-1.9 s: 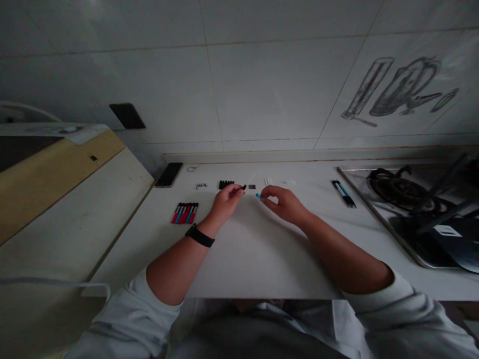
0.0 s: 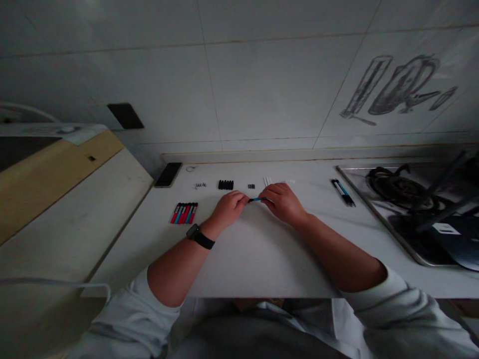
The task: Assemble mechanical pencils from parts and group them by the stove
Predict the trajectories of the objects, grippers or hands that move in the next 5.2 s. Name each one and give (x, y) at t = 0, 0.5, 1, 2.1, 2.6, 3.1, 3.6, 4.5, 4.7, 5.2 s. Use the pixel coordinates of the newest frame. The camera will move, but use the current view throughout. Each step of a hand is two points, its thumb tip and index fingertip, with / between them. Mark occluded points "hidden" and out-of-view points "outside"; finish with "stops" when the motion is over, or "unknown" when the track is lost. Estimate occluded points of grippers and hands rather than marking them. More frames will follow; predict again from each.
blue pencil barrel: (261, 199) (261, 199) (261, 198) (261, 199) (260, 198) (260, 200) (262, 196) (274, 186) (279, 184) (329, 167)
black pencil grip section: (249, 200) (249, 200) (249, 199) (247, 200) (247, 198) (246, 200) (245, 197) (273, 204) (276, 200) (326, 183)
left hand: (247, 198)/(247, 206) (247, 197)/(247, 205) (246, 195)/(245, 202) (248, 201)/(247, 201) (249, 201)/(249, 199) (248, 200)/(248, 203) (246, 199)/(247, 199) (256, 208)/(257, 209) stops
right hand: (262, 200)/(258, 200) (260, 200)/(256, 200) (261, 199)/(258, 198) (261, 199)/(259, 199) (261, 199)/(258, 198) (261, 199)/(259, 200) (263, 197)/(262, 191) (275, 182)/(277, 174) (280, 178)/(283, 172) (330, 159)/(337, 152)

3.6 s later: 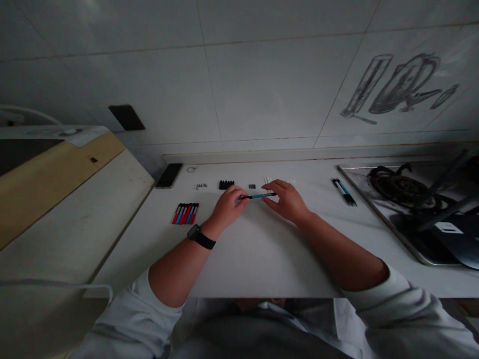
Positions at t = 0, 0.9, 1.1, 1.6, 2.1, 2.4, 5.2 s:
blue pencil barrel: (263, 195) (275, 186) (280, 184) (330, 166) (324, 186) (323, 188) (335, 186)
black pencil grip section: (246, 197) (274, 204) (277, 200) (328, 182) (330, 201) (331, 201) (342, 198)
left hand: (247, 199)/(248, 199) (257, 208)/(258, 209) (257, 208)/(257, 209) (256, 207)/(257, 210) stops
right hand: (264, 197)/(262, 191) (276, 182)/(277, 174) (281, 178)/(284, 172) (331, 158)/(338, 151) (321, 187)/(323, 182) (321, 184)/(324, 181) (340, 186)/(337, 180)

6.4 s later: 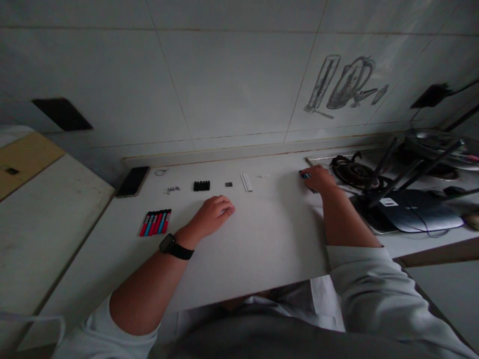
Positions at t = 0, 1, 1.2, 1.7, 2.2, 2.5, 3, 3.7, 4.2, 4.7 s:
red pencil barrel: (166, 221) (166, 221) (166, 221) (166, 221) (166, 221) (166, 221) (166, 221) (173, 220) (203, 212) (222, 197)
left hand: (234, 209)/(235, 212) (234, 214)/(234, 212) (234, 216)/(235, 212) (237, 222)/(237, 210) (234, 218)/(233, 211) (218, 199)/(218, 194) (167, 209)/(171, 197) (177, 205)/(171, 197) (208, 214)/(208, 213) (226, 200)/(227, 192)
right hand: (308, 181)/(302, 173) (321, 153)/(317, 147) (303, 157)/(296, 152) (235, 185)/(233, 181) (234, 201)/(232, 198) (232, 203)/(230, 201) stops

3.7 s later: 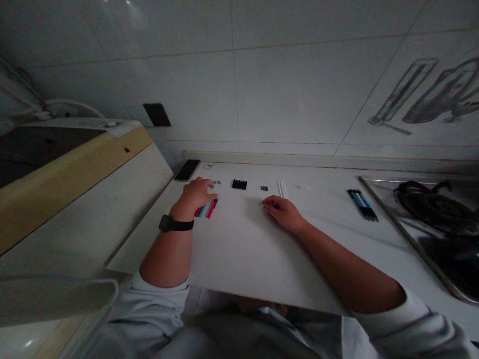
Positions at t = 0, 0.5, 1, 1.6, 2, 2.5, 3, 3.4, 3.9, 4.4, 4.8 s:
red pencil barrel: (212, 208) (239, 208) (259, 199) (260, 200) (263, 204) (261, 194) (261, 196) (263, 198) (266, 202) (267, 204) (271, 201)
small white plastic insert: hidden hidden hidden hidden hidden hidden (317, 187) (301, 181) (276, 193) (274, 197) hidden
left hand: (217, 197)/(213, 189) (241, 211)/(241, 210) (262, 202)/(264, 195) (265, 204)/(262, 203) (267, 209)/(264, 209) (265, 199)/(264, 197) (264, 199)/(264, 198) (265, 203)/(264, 202) (266, 207)/(266, 206) (266, 209)/(267, 208) (268, 209)/(269, 201)
right hand: (266, 207)/(263, 206) (266, 207)/(262, 205) (264, 207)/(263, 205) (270, 202)/(267, 203) (272, 199)/(269, 201) (316, 189)/(314, 182) (317, 187)/(315, 186) (303, 182)/(302, 182) (278, 194)/(277, 195) (274, 199)/(273, 199) (275, 199)/(275, 197)

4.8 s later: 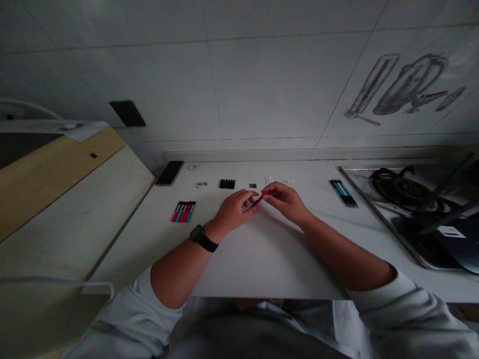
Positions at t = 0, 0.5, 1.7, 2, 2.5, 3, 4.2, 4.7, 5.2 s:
red pencil barrel: (260, 198) (267, 207) (268, 224) stops
black pencil grip section: (234, 184) (234, 184) (234, 184) (234, 184) (234, 184) (238, 183) (256, 193) stops
silver cone tip: hidden hidden hidden (216, 186) hidden hidden (247, 193) stops
left hand: (258, 207)/(258, 198) (242, 190)/(241, 185) (211, 190)/(212, 189) (220, 190)/(221, 190) (218, 185)/(218, 185) (218, 181)/(217, 181) (247, 191)/(245, 195) (248, 194)/(246, 196) (249, 195)/(247, 198)
right hand: (264, 196)/(264, 194) (261, 209)/(257, 207) (262, 208)/(257, 208) (253, 191)/(248, 188) (243, 185)/(234, 183) (240, 183)/(238, 183) (260, 196)/(258, 193) stops

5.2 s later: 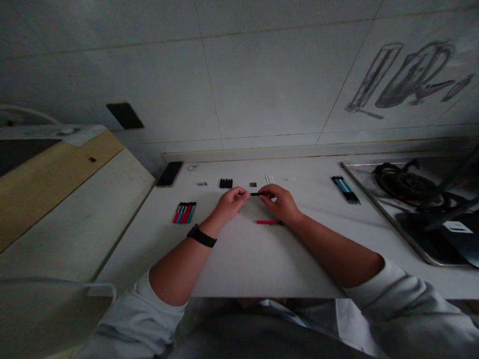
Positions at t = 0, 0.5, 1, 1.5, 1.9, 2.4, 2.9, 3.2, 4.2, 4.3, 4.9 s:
small metal spring: hidden hidden hidden hidden hidden hidden (256, 185) (256, 185) (260, 190) stops
right hand: (260, 197)/(258, 194) (262, 196)/(261, 193) (261, 198)/(260, 192) (261, 199)/(260, 195) (261, 198)/(260, 195) (262, 197)/(260, 195) (264, 191)/(259, 185) (262, 191)/(257, 184) (263, 193)/(260, 194) (265, 193)/(260, 193) (263, 193)/(264, 192)

